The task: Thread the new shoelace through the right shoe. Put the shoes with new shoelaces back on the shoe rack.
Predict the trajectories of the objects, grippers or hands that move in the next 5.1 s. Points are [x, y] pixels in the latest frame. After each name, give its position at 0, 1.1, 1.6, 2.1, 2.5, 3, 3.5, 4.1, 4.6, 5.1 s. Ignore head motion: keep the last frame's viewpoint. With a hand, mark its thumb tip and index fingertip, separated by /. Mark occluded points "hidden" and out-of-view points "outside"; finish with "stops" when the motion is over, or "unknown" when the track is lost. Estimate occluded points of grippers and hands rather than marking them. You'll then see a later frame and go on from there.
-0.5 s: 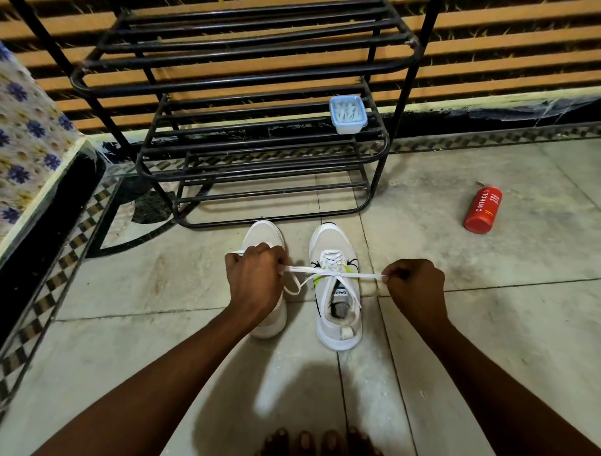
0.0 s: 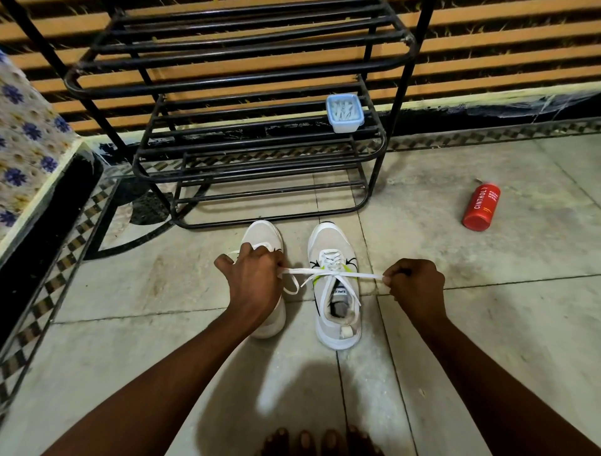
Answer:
white sneaker (left foot): [266, 282] [266, 282] [250, 281] [252, 294] [234, 286] [140, 147] outside [219, 20] [210, 16] [210, 16]
white sneaker (right foot): [334, 287] [334, 287] [331, 283] [331, 283] [334, 273] [340, 150] [314, 14] [295, 23] [292, 10] [292, 10]
white shoelace: [332, 272] [332, 271] [324, 270] [321, 265] [314, 229] [289, 52] outside outside outside outside
left hand: [266, 276]/[279, 267] [294, 301]/[298, 294] [254, 333]/[265, 306] [253, 321]/[270, 305] [231, 306]/[248, 290] [161, 162]/[158, 138] outside [204, 6]/outside outside [487, 72]/[479, 54]
right hand: [392, 280]/[384, 281] [369, 289]/[372, 268] [338, 316]/[344, 307] [360, 318]/[352, 308] [347, 294]/[350, 280] [340, 125]/[356, 108] outside outside outside [560, 59]/[568, 58]

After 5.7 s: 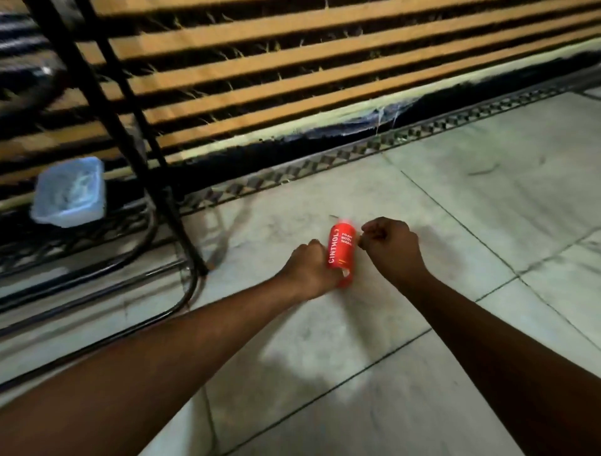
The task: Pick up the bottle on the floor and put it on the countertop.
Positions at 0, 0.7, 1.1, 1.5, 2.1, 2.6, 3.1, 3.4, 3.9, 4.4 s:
red pump bottle: [341, 251] [338, 250] [350, 3] hidden hidden hidden hidden hidden hidden hidden
left hand: [353, 273]/[327, 269] [347, 260]/[338, 260] [367, 72]/[339, 38] unknown
right hand: [360, 242]/[361, 235] [328, 229]/[343, 232] outside unknown

